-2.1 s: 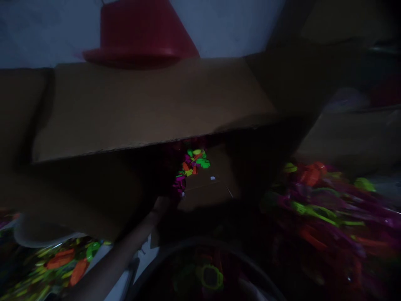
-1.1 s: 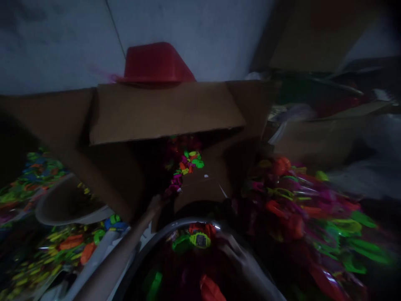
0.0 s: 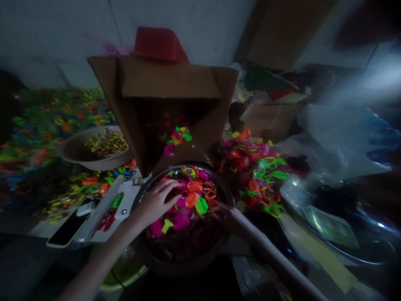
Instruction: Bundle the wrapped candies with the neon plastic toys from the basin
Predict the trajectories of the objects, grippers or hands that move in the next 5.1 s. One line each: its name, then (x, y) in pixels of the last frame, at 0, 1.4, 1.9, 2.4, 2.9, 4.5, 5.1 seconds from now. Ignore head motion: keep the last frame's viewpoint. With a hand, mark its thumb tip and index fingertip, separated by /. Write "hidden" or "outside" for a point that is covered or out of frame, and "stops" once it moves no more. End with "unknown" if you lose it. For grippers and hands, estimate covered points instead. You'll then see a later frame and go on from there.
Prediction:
right hand: (213, 213)/(211, 206) (207, 201)/(207, 190) (208, 201)/(205, 194) (211, 201)/(207, 195) (210, 201)/(206, 196) (188, 229)/(187, 192) (177, 232)/(173, 200)

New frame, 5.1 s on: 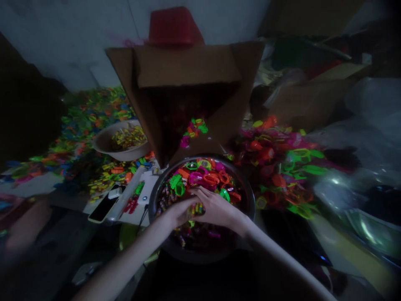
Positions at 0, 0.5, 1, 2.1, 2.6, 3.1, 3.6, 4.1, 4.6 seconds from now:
handful of wrapped candies: hidden hidden hidden hidden (204, 221) (199, 221) (193, 220) (190, 229) (191, 232)
left hand: (202, 199)/(205, 197) (204, 205)/(209, 200) (200, 222)/(208, 224) (203, 215)/(206, 208) (208, 226)/(207, 213) unknown
right hand: (191, 220)/(187, 190) (194, 217)/(192, 182) (221, 195)/(219, 185) (226, 192)/(221, 186) (226, 191)/(222, 186) (227, 197)/(221, 196) (216, 238)/(216, 239) (209, 229)/(210, 226) (206, 234)/(209, 232)

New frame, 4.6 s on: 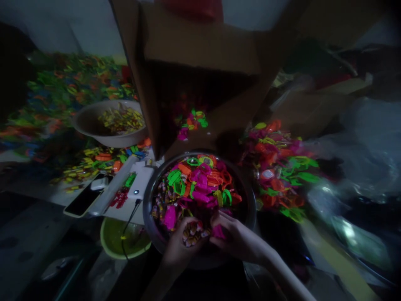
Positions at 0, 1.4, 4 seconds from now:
handful of wrapped candies: (193, 235) (196, 237) (194, 227)
green plastic toy: (227, 197) (227, 197) (216, 226)
left hand: (206, 236)/(199, 224) (210, 238)/(206, 229) (210, 229)/(199, 218)
right hand: (213, 240)/(217, 238) (211, 241)/(213, 238) (222, 228)/(211, 218)

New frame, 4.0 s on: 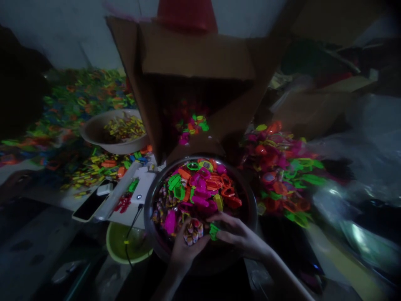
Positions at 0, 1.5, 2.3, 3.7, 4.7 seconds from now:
handful of wrapped candies: (193, 232) (205, 243) (213, 251) (200, 235) (203, 239)
orange plastic toy: hidden hidden hidden (223, 220) (219, 228)
left hand: (208, 234)/(198, 223) (206, 241)/(208, 236) (220, 254)/(217, 250) (209, 236)/(206, 228) (209, 236)/(204, 229)
right hand: (218, 234)/(209, 223) (217, 243)/(212, 237) (244, 245)/(237, 240) (224, 230)/(213, 217) (218, 235)/(210, 230)

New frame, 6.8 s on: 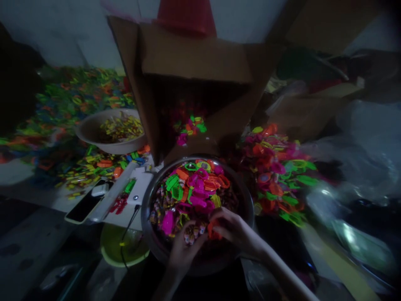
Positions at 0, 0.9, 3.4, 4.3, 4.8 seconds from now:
yellow plastic toy: (216, 201) (216, 201) (219, 204) (210, 218) (207, 226)
left hand: (205, 233)/(200, 225) (207, 236)/(206, 231) (201, 234)/(199, 230) (200, 232)/(197, 231) (194, 232)/(195, 230)
right hand: (213, 228)/(211, 224) (214, 240)/(214, 233) (217, 214)/(214, 199) (207, 223)/(206, 225) (204, 231)/(196, 226)

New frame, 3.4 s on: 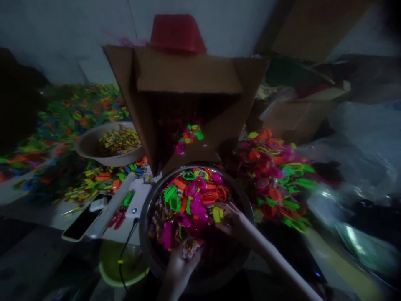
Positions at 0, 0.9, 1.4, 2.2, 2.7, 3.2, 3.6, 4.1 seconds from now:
yellow plastic toy: (217, 214) (208, 230) (206, 239) (282, 167) (275, 154) stops
pink plastic toy: hidden hidden hidden (219, 231) (219, 226) (210, 227) (213, 237) (210, 233)
right hand: (216, 225)/(213, 209) (206, 236)/(205, 238) (203, 245)/(195, 239) (273, 189)/(276, 172) (218, 227)/(215, 232) (213, 239)/(205, 222) (212, 236)/(203, 228) (209, 238)/(201, 232)

